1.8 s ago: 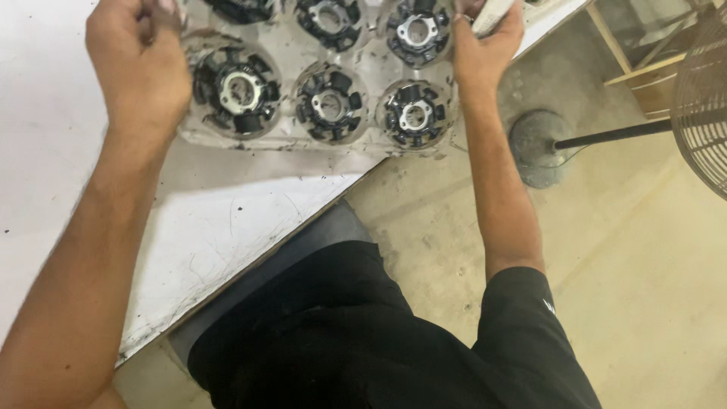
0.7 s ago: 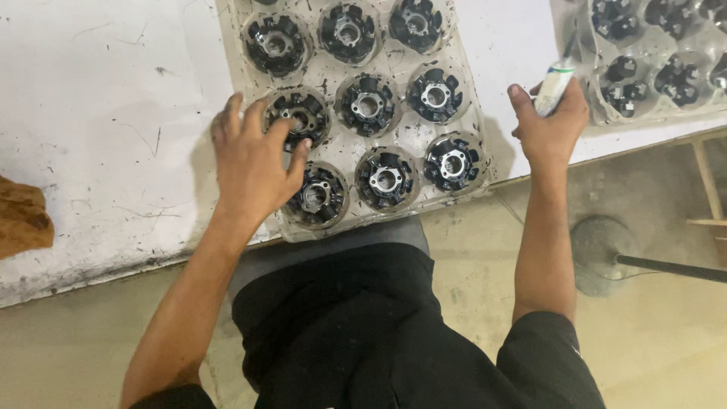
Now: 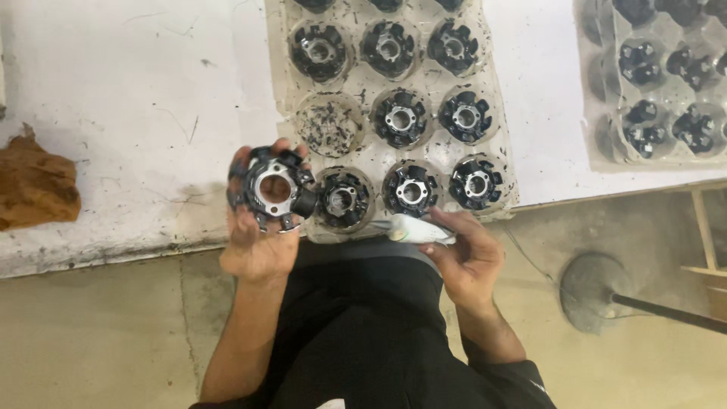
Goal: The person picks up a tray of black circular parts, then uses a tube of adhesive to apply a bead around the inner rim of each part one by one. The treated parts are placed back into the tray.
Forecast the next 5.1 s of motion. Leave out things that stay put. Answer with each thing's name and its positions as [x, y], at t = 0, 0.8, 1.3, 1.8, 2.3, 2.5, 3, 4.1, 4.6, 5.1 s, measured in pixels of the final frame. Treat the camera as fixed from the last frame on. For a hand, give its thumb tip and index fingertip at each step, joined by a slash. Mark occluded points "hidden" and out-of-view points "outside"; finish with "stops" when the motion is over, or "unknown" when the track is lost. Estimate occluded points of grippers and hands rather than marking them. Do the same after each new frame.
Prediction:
white and blue adhesive tube: [416, 231] [397, 260] [395, 265] [396, 264] [402, 260] [401, 259] [399, 260] [547, 232] [522, 229] [447, 254]
black circular stator: [274, 189] [296, 230] [299, 231] [296, 226] [309, 222] [311, 224] [317, 221] [341, 130] [331, 127] [331, 127]
black circular stator: [401, 118] [401, 118] [401, 118] [401, 118] [401, 118] [401, 118] [401, 118] [401, 118] [414, 135] [285, 217]
left hand: [250, 220]/[248, 152] [278, 258]/[305, 214] [284, 244]/[309, 206] [260, 235]/[293, 204] [267, 220]/[302, 186] [272, 217]/[307, 189] [276, 210]/[315, 190] [339, 106]/[346, 96] [427, 154]/[408, 136] [266, 253]/[261, 170]
right hand: [426, 243]/[441, 218] [414, 267]/[431, 270] [416, 270]/[429, 279] [416, 269]/[428, 277] [420, 264]/[436, 274] [420, 264]/[433, 273] [419, 268]/[433, 275] [551, 249]/[552, 226] [524, 253]/[535, 235] [451, 266]/[480, 258]

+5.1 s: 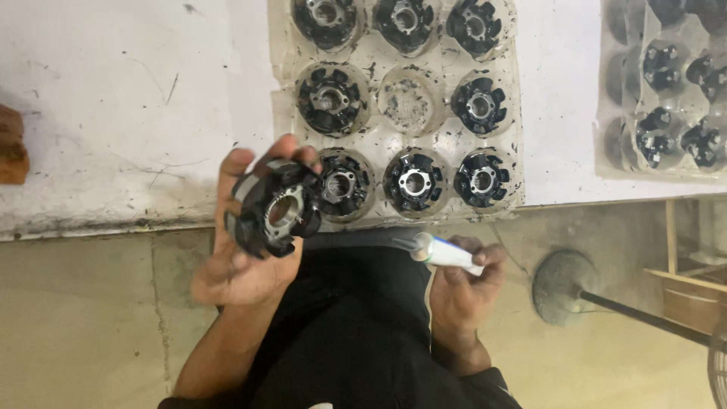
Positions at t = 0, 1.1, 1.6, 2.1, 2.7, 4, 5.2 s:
white and blue adhesive tube: [445, 253] [396, 278] [397, 281] [403, 279] [410, 276] [516, 273] [437, 277]
black circular stator: [276, 209] [305, 232] [308, 225] [303, 224] [321, 225] [415, 113] [411, 105]
black circular stator: [415, 182] [415, 182] [415, 182] [415, 182] [415, 182] [415, 182] [365, 216]
left hand: [250, 253]/[248, 147] [289, 242]/[325, 205] [287, 241]/[321, 205] [254, 219]/[293, 187] [278, 211]/[317, 186] [410, 99]/[411, 97] [343, 225]/[368, 172]
right hand: [449, 267]/[480, 260] [414, 288]/[437, 305] [412, 290]/[434, 308] [422, 288]/[445, 303] [430, 286]/[452, 302] [533, 289]/[546, 275] [445, 287]/[473, 295]

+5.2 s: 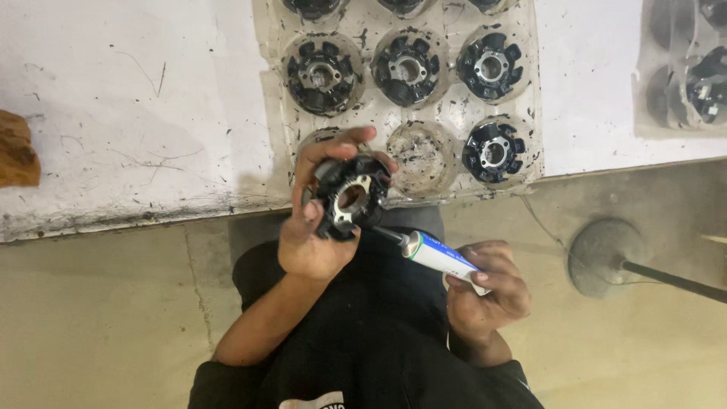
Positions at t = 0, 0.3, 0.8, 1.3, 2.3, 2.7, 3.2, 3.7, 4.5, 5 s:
white and blue adhesive tube: [441, 258] [440, 263] [429, 267] [430, 267] [435, 257] [439, 258] [514, 271] [580, 263] [517, 220] [441, 262]
black circular stator: [350, 199] [354, 217] [353, 215] [350, 209] [347, 202] [355, 204] [391, 163] [411, 150] [416, 154] [416, 154]
black circular stator: [494, 152] [494, 152] [494, 152] [494, 152] [494, 152] [494, 152] [494, 152] [494, 152] [473, 228] [355, 198]
left hand: [317, 211]/[347, 151] [336, 243]/[358, 197] [339, 235]/[359, 195] [329, 222]/[348, 191] [303, 188]/[339, 158] [310, 179]/[354, 164] [368, 130]/[394, 120] [463, 170]/[470, 150] [491, 272]/[466, 205] [302, 200]/[356, 152]
right hand: [450, 268]/[479, 276] [455, 268]/[478, 282] [440, 279]/[463, 288] [440, 280]/[460, 289] [454, 264]/[470, 280] [455, 262]/[473, 280] [530, 287]/[552, 291] [594, 284]/[616, 276] [525, 246]/[536, 222] [452, 268]/[484, 288]

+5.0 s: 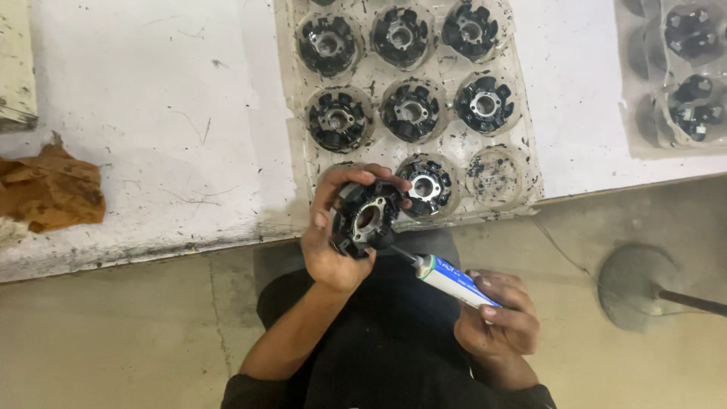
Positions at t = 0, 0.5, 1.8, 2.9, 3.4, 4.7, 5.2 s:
white and blue adhesive tube: [452, 282] [445, 282] [454, 284] [604, 313] [634, 302] [469, 275] [475, 286]
black circular stator: [367, 218] [369, 228] [368, 234] [472, 213] [496, 192] [498, 179] [498, 179]
black circular stator: [485, 103] [485, 103] [485, 103] [485, 103] [485, 103] [375, 199] [385, 238]
left hand: [323, 221]/[367, 181] [350, 238]/[378, 206] [319, 221]/[355, 193] [464, 184]/[476, 174] [507, 163]/[517, 155] [351, 222]/[367, 159] [353, 257]/[399, 219]
right hand: [463, 288]/[495, 305] [456, 289]/[475, 304] [468, 293]/[491, 305] [604, 321]/[633, 328] [634, 318]/[654, 313] [483, 282]/[511, 285] [486, 294]/[515, 303]

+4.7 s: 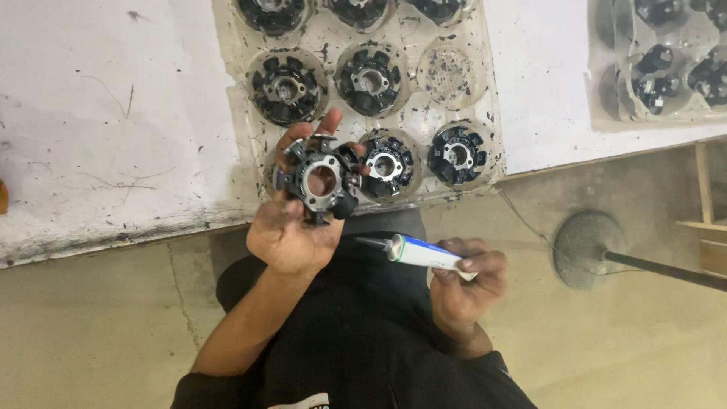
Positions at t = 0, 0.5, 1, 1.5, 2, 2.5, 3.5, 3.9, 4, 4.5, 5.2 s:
white and blue adhesive tube: [427, 254] [432, 266] [415, 272] [415, 273] [419, 266] [414, 262] [505, 243] [497, 219] [488, 213] [433, 227] [390, 256]
black circular stator: [321, 181] [329, 227] [332, 229] [329, 223] [323, 214] [323, 211] [459, 78] [448, 70] stops
black circular stator: [273, 10] [273, 10] [273, 10] [273, 10] [273, 10] [273, 10] [273, 10] outside outside [283, 155] [277, 213]
left hand: [292, 209]/[311, 135] [290, 252]/[347, 204] [296, 244]/[349, 207] [287, 233]/[340, 202] [275, 204]/[312, 171] [277, 196]/[317, 168] [455, 51]/[460, 49] [294, 2]/[268, 7] [303, 6]/outside [268, 162]/[272, 119] [253, 241]/[285, 195]
right hand: [441, 261]/[468, 263] [443, 275]/[470, 282] [426, 285]/[448, 293] [427, 284]/[444, 296] [431, 273]/[457, 290] [419, 270]/[442, 285] [515, 258]/[536, 265] [504, 238]/[527, 229] [491, 234]/[515, 223] [442, 239]/[467, 235] [399, 261]/[428, 275]

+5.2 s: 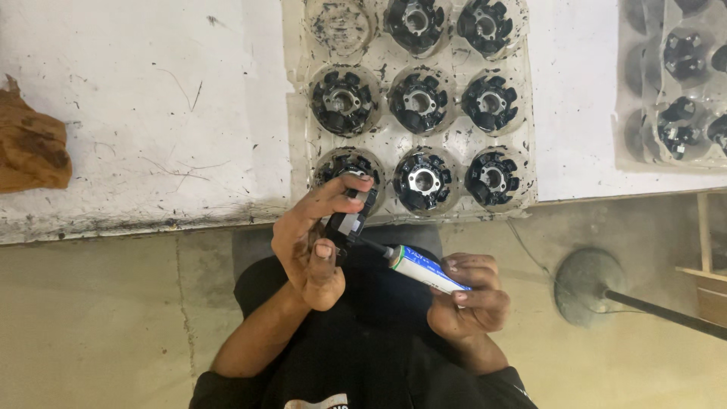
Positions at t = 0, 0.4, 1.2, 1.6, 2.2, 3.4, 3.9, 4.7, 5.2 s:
white and blue adhesive tube: [426, 270] [422, 271] [433, 269] [434, 270] [429, 266] [453, 262] [447, 258] [450, 249] [425, 271]
black circular stator: [349, 218] [355, 217] [344, 219] [353, 219] [351, 217] hidden [356, 28] stops
black circular stator: hidden hidden hidden hidden hidden hidden hidden [357, 172] [324, 206]
left hand: [325, 242]/[351, 202] [331, 235]/[361, 202] [296, 216]/[333, 185] [313, 206]/[346, 179] [311, 198]/[348, 177] unknown
right hand: [434, 276]/[463, 292] [434, 278]/[454, 294] [441, 274]/[465, 291] [441, 281]/[468, 294] [437, 271]/[462, 291] [467, 275]/[490, 280] [461, 269]/[483, 274] [457, 268]/[481, 260] [436, 283]/[464, 279]

